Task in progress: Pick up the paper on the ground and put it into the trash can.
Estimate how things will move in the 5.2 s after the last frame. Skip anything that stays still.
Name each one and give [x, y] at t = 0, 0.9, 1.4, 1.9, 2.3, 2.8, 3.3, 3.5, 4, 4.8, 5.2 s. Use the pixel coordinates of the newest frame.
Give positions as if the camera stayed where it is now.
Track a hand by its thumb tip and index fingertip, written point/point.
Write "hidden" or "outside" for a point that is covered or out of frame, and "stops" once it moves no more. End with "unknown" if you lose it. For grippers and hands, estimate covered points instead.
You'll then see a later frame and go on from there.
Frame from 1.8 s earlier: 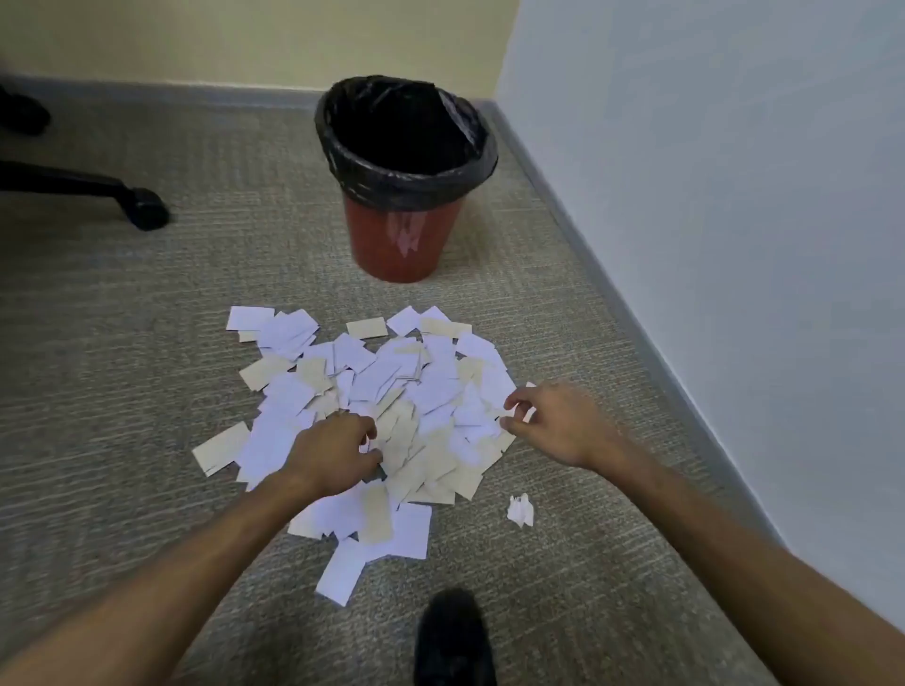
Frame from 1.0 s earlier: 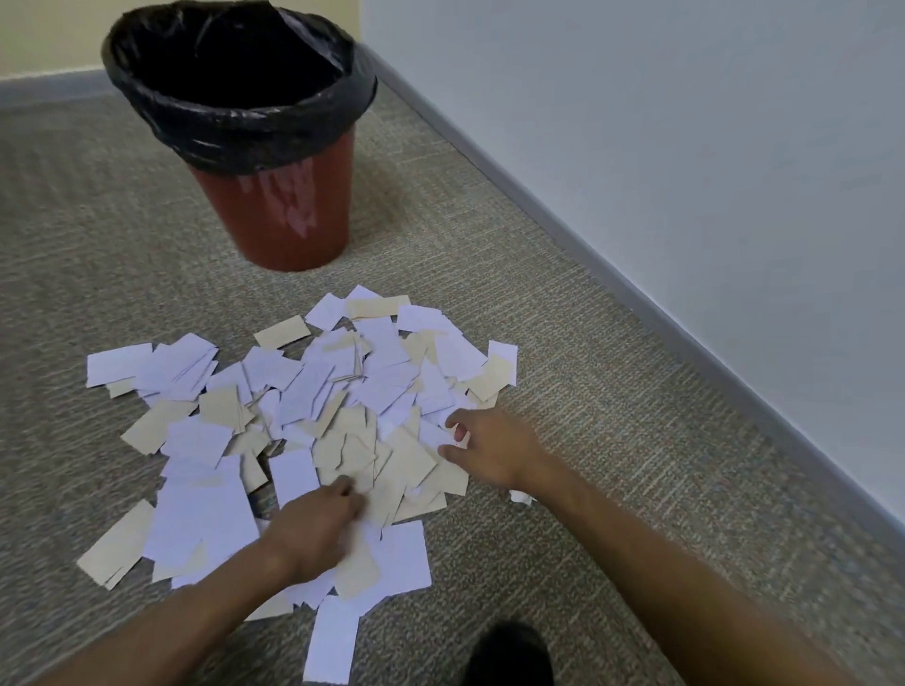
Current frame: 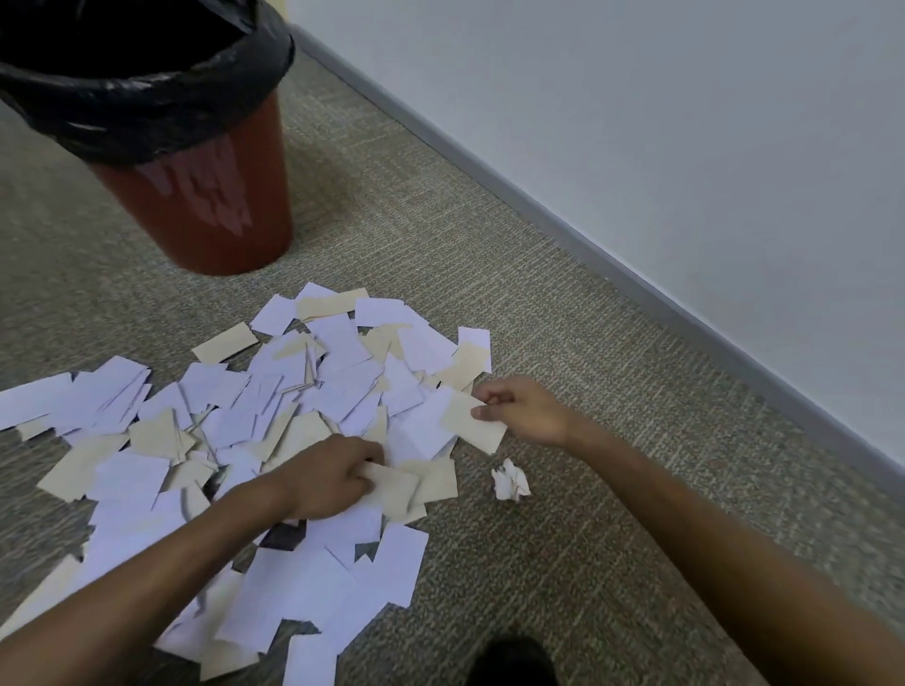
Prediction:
red trash can with black liner: [170, 124] [170, 124] [170, 124] [170, 124] [170, 124] [147, 107] [123, 143] [117, 155] [112, 163] stops
bunch of beige and white paper slips: [387, 488] [302, 441] [241, 335] outside outside hidden hidden hidden hidden hidden hidden
bunch of beige and white paper slips: [471, 421] [477, 476] [435, 374] outside outside hidden hidden hidden hidden hidden hidden
left hand: [363, 478]/[372, 484] [289, 428]/[293, 437] [225, 331]/[231, 331] outside outside/[30, 3] [32, 65]/[22, 77] outside/[1, 134] outside [187, 341]/[197, 342] [238, 428]/[241, 429] [196, 413]/[207, 409]
right hand: [474, 413]/[474, 421] [490, 488]/[480, 462] [447, 389]/[444, 379] outside outside [248, 66]/[270, 77] [240, 105]/[248, 113] [238, 116]/[249, 122] [303, 264]/[294, 276] [288, 384]/[302, 368] [295, 343]/[299, 339]

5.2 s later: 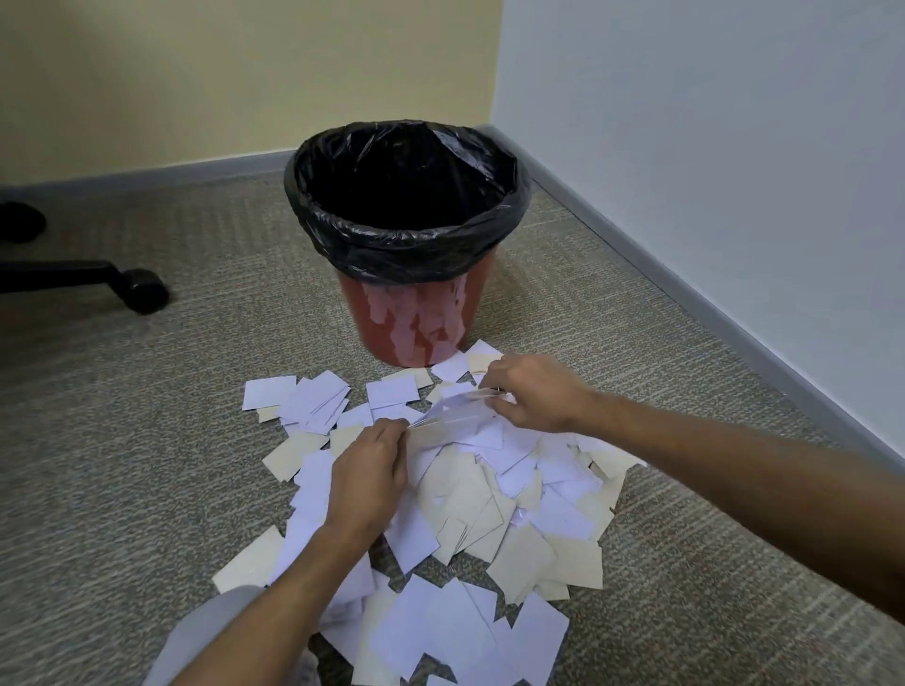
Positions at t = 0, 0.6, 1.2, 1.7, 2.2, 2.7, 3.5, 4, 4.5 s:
bunch of beige and white paper slips: [431, 431] [367, 278] [384, 168] hidden hidden hidden hidden hidden hidden
bunch of white and beige paper slips: [467, 406] [480, 207] [452, 171] hidden hidden hidden hidden hidden hidden
bunch of white and beige paper slips: hidden hidden hidden hidden [421, 521] [421, 515] [420, 446] [362, 156] hidden
bunch of beige and white paper slips: hidden hidden hidden hidden [451, 488] [451, 475] [405, 328] [452, 127] hidden
left hand: [398, 437]/[404, 435] [325, 286]/[333, 284] [376, 133]/[359, 130] [414, 416]/[407, 419] [408, 552]/[425, 498] [410, 542]/[409, 507] [407, 416]/[415, 402] [341, 131]/[334, 112] [370, 244]/[370, 241]
right hand: [487, 396]/[487, 393] [513, 200]/[513, 211] [458, 128]/[472, 118] [408, 374]/[424, 375] [465, 516]/[456, 458] [465, 487]/[477, 457] [431, 308]/[426, 306] [480, 132]/[485, 130] [414, 173]/[435, 200]

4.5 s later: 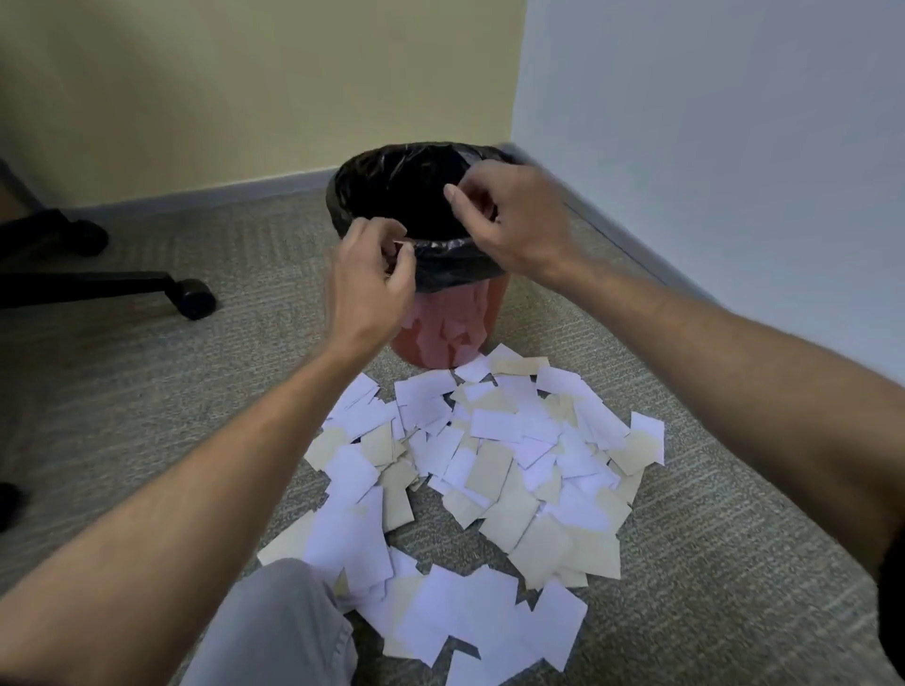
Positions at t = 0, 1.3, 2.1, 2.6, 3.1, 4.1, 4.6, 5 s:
bunch of beige and white paper slips: hidden [380, 465] [336, 467] [358, 491] [353, 432] [381, 157] hidden hidden
bunch of white and beige paper slips: hidden [424, 450] [396, 457] [389, 467] [394, 388] [456, 201] hidden hidden
left hand: [406, 254]/[406, 251] [382, 485]/[370, 491] [318, 459]/[315, 450] [342, 491]/[345, 460] [344, 429]/[341, 420] [365, 148]/[347, 128] [423, 328]/[428, 334] [479, 481]/[460, 435]
right hand: [446, 192]/[463, 215] [438, 458]/[450, 453] [398, 471]/[419, 453] [389, 468]/[404, 459] [412, 395]/[414, 400] [473, 179]/[480, 171] [481, 299]/[501, 311] [511, 412]/[513, 405]

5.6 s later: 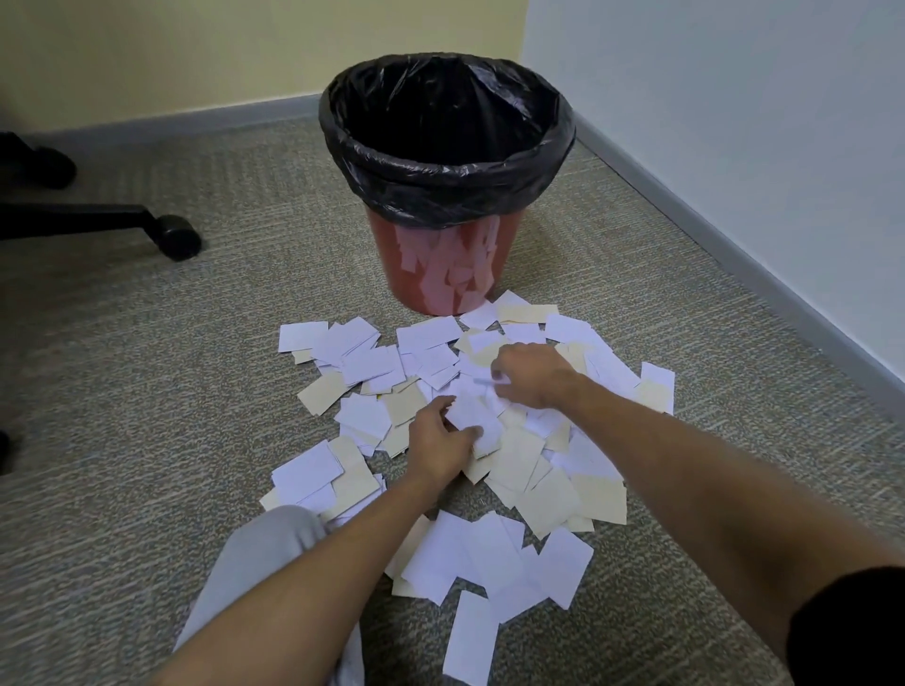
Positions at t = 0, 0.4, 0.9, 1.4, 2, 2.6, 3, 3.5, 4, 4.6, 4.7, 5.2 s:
bunch of white paper slips: [474, 421] [453, 400] [479, 419] [459, 409] [405, 264] [397, 102] hidden hidden hidden hidden hidden hidden
bunch of white and beige paper slips: [484, 368] [500, 353] [487, 359] [487, 349] [417, 195] [466, 84] hidden hidden hidden hidden hidden hidden
bunch of beige paper slips: hidden hidden hidden hidden hidden hidden hidden [509, 454] [511, 458] [487, 461] [492, 459] [508, 475]
bunch of beige paper slips: hidden hidden hidden hidden hidden hidden hidden [557, 504] [562, 500] [584, 488] [601, 487] [609, 523]
left hand: [477, 427]/[463, 408] [448, 401]/[451, 399] [472, 422]/[470, 431] [454, 407]/[441, 392] [397, 263]/[401, 264] [399, 77]/[374, 83] [444, 200]/[441, 183] [520, 462]/[481, 425] [521, 473]/[490, 454] [479, 453]/[474, 441] [480, 447]/[480, 443] [504, 465]/[509, 473]
right hand: [498, 382]/[502, 375] [513, 358]/[537, 344] [489, 364]/[505, 359] [491, 356]/[501, 349] [436, 198]/[448, 201] [464, 80]/[493, 73] [514, 112]/[527, 83] [626, 406]/[626, 389] [552, 500]/[566, 463] [598, 479]/[599, 481] [622, 478]/[619, 482] [602, 513]/[618, 496]

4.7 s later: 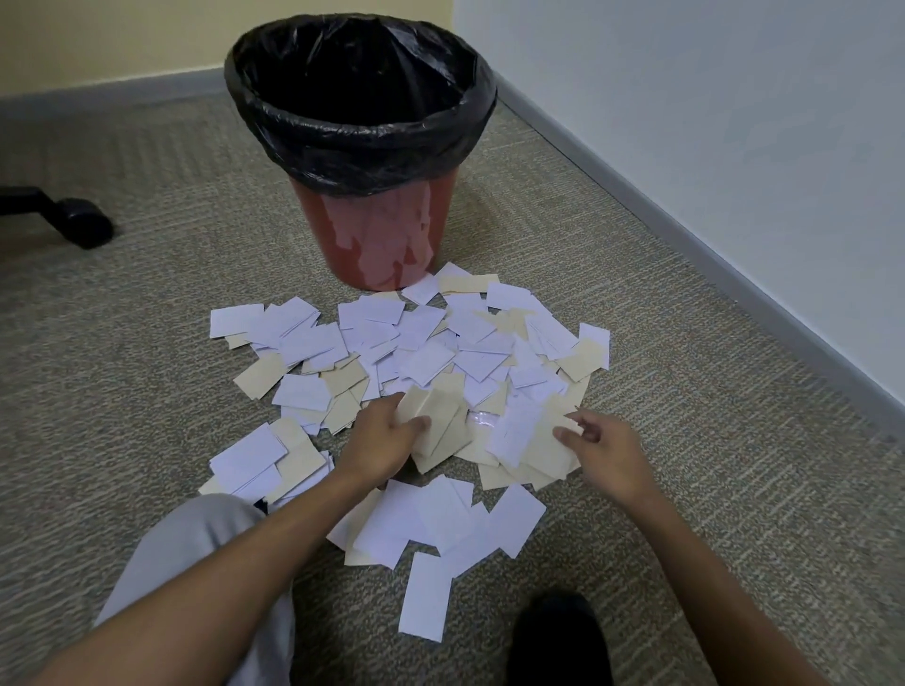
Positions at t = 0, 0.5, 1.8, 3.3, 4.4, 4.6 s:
bunch of beige paper slips: [436, 423] [452, 436] [429, 190] hidden hidden hidden
bunch of beige paper slips: [540, 438] [551, 473] [506, 216] hidden hidden hidden
bunch of white paper slips: hidden hidden hidden [439, 510] [402, 457] [393, 514]
bunch of white paper slips: hidden hidden hidden [497, 547] [476, 535] [448, 582]
left hand: [424, 413]/[424, 410] [447, 428]/[453, 435] [415, 190]/[426, 188] [443, 516]/[431, 470] [397, 442]/[397, 435] [398, 500]/[392, 495]
right hand: [560, 429]/[558, 434] [546, 465]/[560, 448] [534, 223]/[541, 213] [491, 539]/[503, 495] [478, 534]/[480, 534] [446, 582]/[450, 579]

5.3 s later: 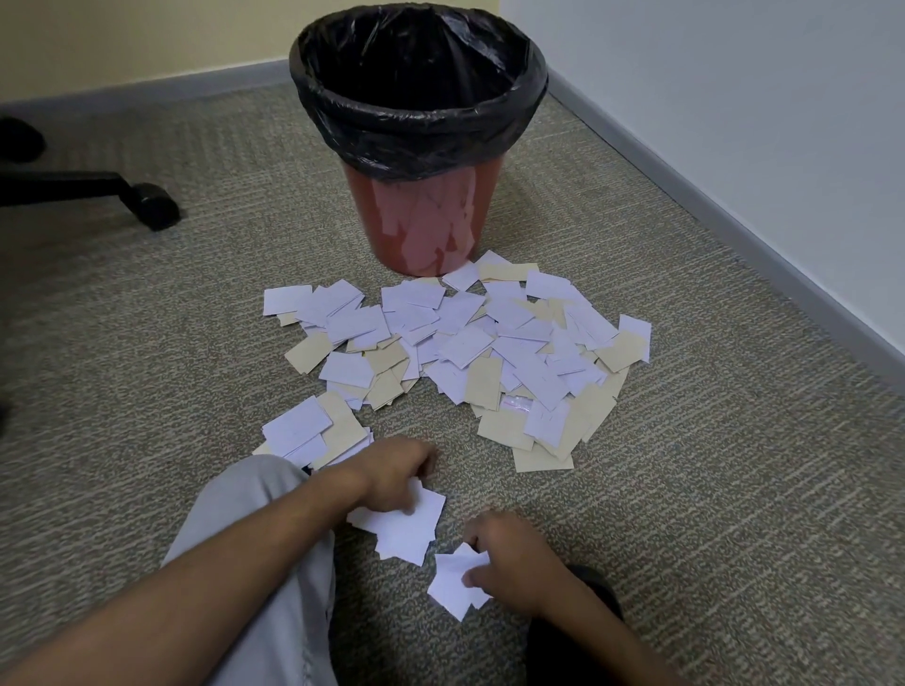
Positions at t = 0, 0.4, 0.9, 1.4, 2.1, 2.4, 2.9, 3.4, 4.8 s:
bunch of white paper slips: [406, 519] [413, 478] [442, 377] [429, 75] hidden hidden hidden hidden hidden
bunch of white paper slips: [460, 580] [493, 495] [523, 373] [528, 91] hidden hidden hidden hidden hidden
bunch of beige and white paper slips: hidden hidden hidden hidden hidden hidden [484, 371] [478, 353] [421, 460]
bunch of white and beige paper slips: hidden hidden hidden hidden hidden hidden [545, 410] [544, 413] [525, 415]
left hand: [410, 500]/[422, 478] [419, 461]/[420, 451] [421, 364]/[442, 355] [404, 64]/[407, 41] [408, 90]/[403, 92] [486, 343]/[476, 340] [486, 397]/[472, 383] [440, 354]/[432, 365] [380, 467]/[379, 458]
right hand: [465, 574]/[480, 552] [494, 488]/[493, 478] [528, 369]/[533, 367] [529, 90]/[540, 80] [510, 104]/[514, 104] [525, 325]/[528, 320] [547, 397]/[560, 402] [543, 403]/[545, 406] [518, 401]/[525, 394]

